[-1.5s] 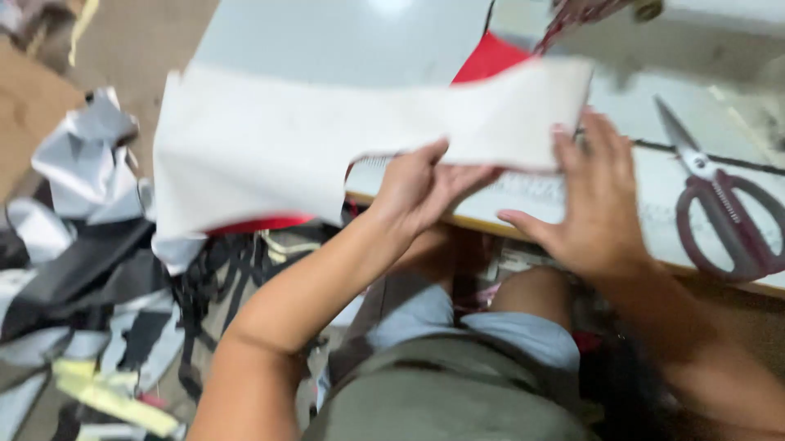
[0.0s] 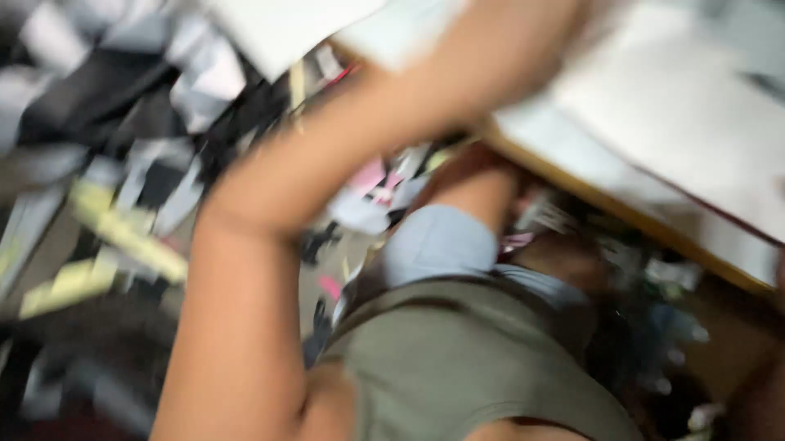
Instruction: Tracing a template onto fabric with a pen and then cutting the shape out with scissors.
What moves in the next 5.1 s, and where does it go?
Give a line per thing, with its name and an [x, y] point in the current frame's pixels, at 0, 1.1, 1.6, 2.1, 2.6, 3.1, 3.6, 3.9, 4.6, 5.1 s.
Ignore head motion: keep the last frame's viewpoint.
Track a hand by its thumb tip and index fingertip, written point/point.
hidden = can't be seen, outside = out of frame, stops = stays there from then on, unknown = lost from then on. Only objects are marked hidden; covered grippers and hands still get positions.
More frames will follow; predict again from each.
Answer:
white fabric piece: [491, 31] outside outside outside outside outside outside outside outside outside
black bow-shaped template: hidden hidden hidden outside outside [767, 146] [691, 126] [689, 128] [741, 141] [735, 137]
left hand: [554, 37]/[558, 35] [684, 207]/[745, 163] [681, 207]/[755, 164] [675, 206]/[747, 164] [693, 192]/[723, 161] [710, 174]/[732, 142] [697, 193]/[752, 162] [692, 183]/[733, 160] [738, 207]/outside [689, 244]/outside
right hand: [737, 221]/[717, 180] outside outside outside outside outside [782, 172]/outside [758, 146]/[781, 136] outside outside

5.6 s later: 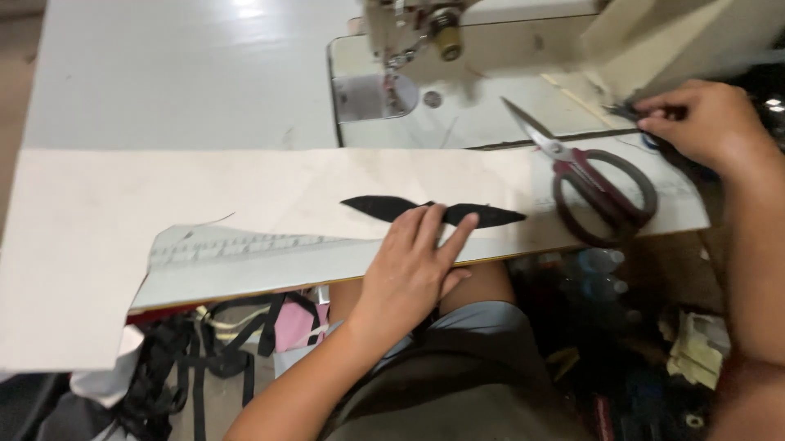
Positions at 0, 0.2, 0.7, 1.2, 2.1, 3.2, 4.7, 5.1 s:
black ballpoint pen: [662, 115] [658, 111] [668, 114] [501, 122] [429, 125] [407, 134] [476, 161] [465, 168]
left hand: [469, 273]/[471, 216] [466, 269]/[471, 214] [457, 264]/[473, 211] [459, 266]/[471, 213] [460, 263]/[467, 212] [457, 252]/[464, 213] [440, 250]/[467, 216] [443, 252]/[464, 218]
right hand: [645, 122]/[640, 101] [641, 115]/[644, 100] [660, 106]/[642, 69] [448, 149]/[432, 153] [389, 151]/[384, 157] [369, 170]/[366, 174] [438, 183]/[438, 190] [434, 185]/[437, 194]

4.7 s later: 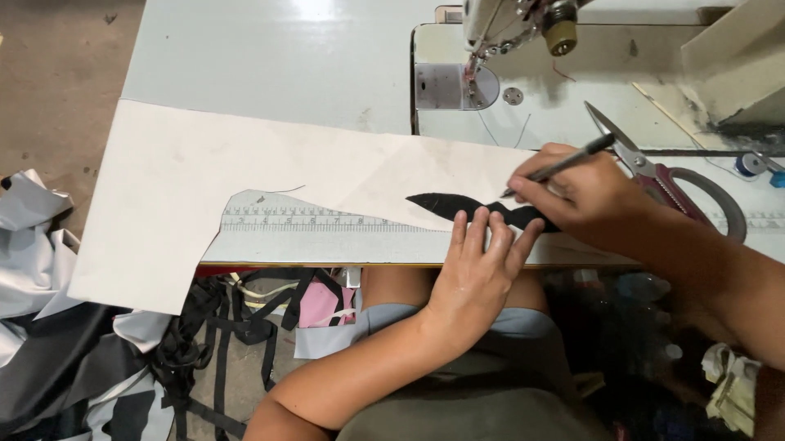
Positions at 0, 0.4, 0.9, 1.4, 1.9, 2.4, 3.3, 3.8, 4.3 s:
black bow-shaped template: [497, 213] [495, 213] [494, 211] [490, 216] [499, 211] [480, 213] [493, 218] [490, 218] [496, 210]
black ballpoint pen: [559, 165] [546, 171] [595, 177] [676, 235] [481, 216] [505, 211] [567, 210] [616, 227] [609, 197]
left hand: [502, 252]/[539, 221] [504, 255]/[535, 223] [492, 246]/[536, 219] [484, 213]/[490, 218] [474, 206]/[491, 218] [461, 197]/[474, 208] [467, 195]/[515, 226] [464, 191]/[511, 210] [426, 235]/[427, 193]
right hand: [516, 184]/[512, 191] [510, 185]/[511, 194] [560, 200]/[558, 194] [627, 241]/[627, 223] [450, 220]/[446, 213] [474, 218]/[475, 217] [535, 218]/[535, 230] [588, 227]/[584, 201] [571, 230]/[587, 209]

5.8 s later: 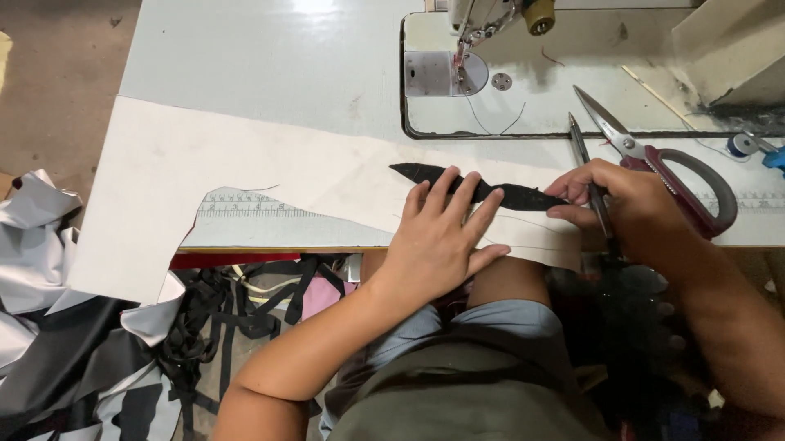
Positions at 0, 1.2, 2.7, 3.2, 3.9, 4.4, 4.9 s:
black bow-shaped template: [478, 189] [476, 190] [476, 190] [475, 191] [478, 191] [471, 182] [461, 186]
black ballpoint pen: [591, 181] [540, 134] [536, 136] [528, 142] [670, 184] [446, 184] [467, 180]
left hand: [509, 246]/[498, 192] [510, 245]/[494, 194] [511, 244]/[493, 192] [511, 244]/[494, 192] [465, 193]/[491, 194] [440, 189]/[460, 186] [448, 185]/[464, 181]
right hand: [554, 217]/[576, 205] [498, 144]/[484, 132] [499, 151]/[500, 163] [497, 156]/[497, 163] [607, 195]/[606, 193] [434, 193]/[426, 186] [452, 185]/[457, 199]

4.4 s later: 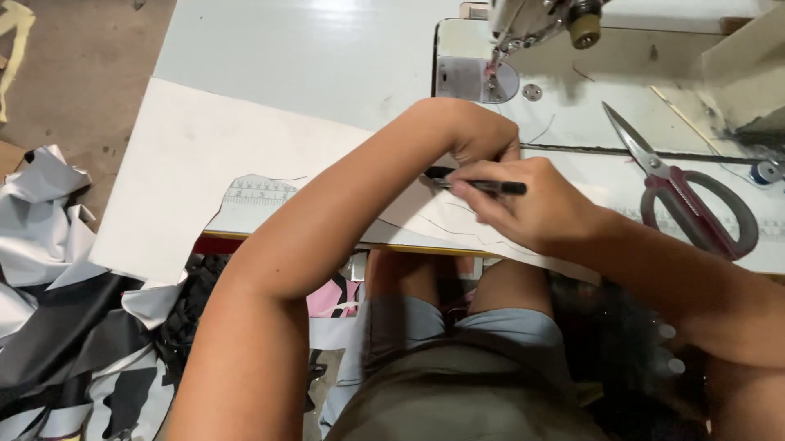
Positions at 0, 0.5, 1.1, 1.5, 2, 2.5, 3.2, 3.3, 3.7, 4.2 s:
white fabric piece: [319, 147] [319, 147] [319, 147] [319, 147] [324, 145] [368, 157] [356, 151] stops
black bow-shaped template: [497, 186] [486, 189] [499, 195] [499, 194] [451, 180] [395, 181] [407, 175] stops
black ballpoint pen: [478, 185] [499, 183] [590, 178] [612, 185] [616, 170] [731, 148] [489, 140] stops
left hand: [465, 191]/[485, 189] [474, 187]/[490, 185] [471, 187]/[516, 201] [470, 175]/[515, 199] [437, 176]/[466, 174] [379, 184]/[402, 170] [389, 178]/[409, 174] [388, 177]/[408, 174] [385, 179]/[405, 173] [398, 183]/[414, 169]
right hand: [466, 193]/[458, 185] [484, 187]/[487, 200] [562, 186]/[570, 226] [586, 191]/[582, 214] [579, 221]/[597, 194] [675, 194]/[707, 174] [476, 184]/[482, 162] [475, 189]/[484, 163] [477, 191]/[485, 168] [479, 184]/[482, 172]

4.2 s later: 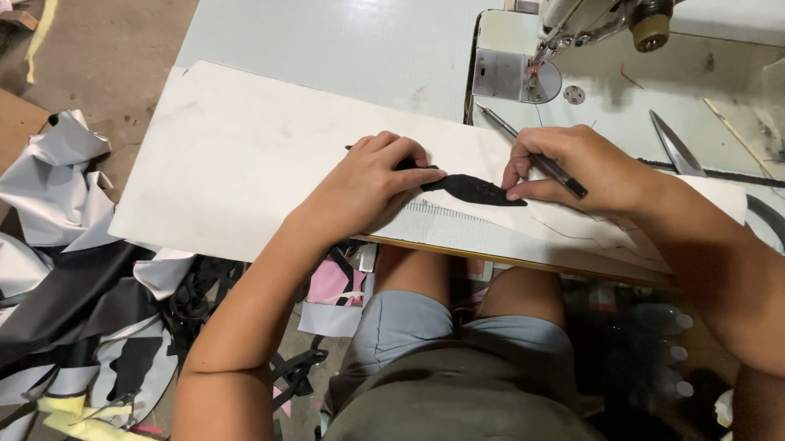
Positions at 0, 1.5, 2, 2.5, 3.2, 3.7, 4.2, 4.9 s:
black bow-shaped template: [433, 179] [432, 185] [430, 186] [430, 187] [429, 180] [436, 174] [417, 163] [432, 176]
black ballpoint pen: [531, 151] [391, 97] [447, 117] [480, 136] [518, 139] [550, 187] [422, 165] [473, 165]
left hand: [424, 186]/[443, 173] [469, 247]/[448, 188] [465, 247]/[445, 189] [466, 247]/[444, 189] [464, 243]/[444, 184] [412, 161]/[447, 175] [408, 152]/[426, 162] [396, 151]/[449, 186]
right hand: [509, 196]/[514, 183] [366, 109]/[370, 125] [419, 131]/[426, 151] [451, 142]/[452, 154] [483, 153]/[483, 164] [506, 203]/[506, 191] [404, 171]/[397, 170] [456, 167]/[446, 184]

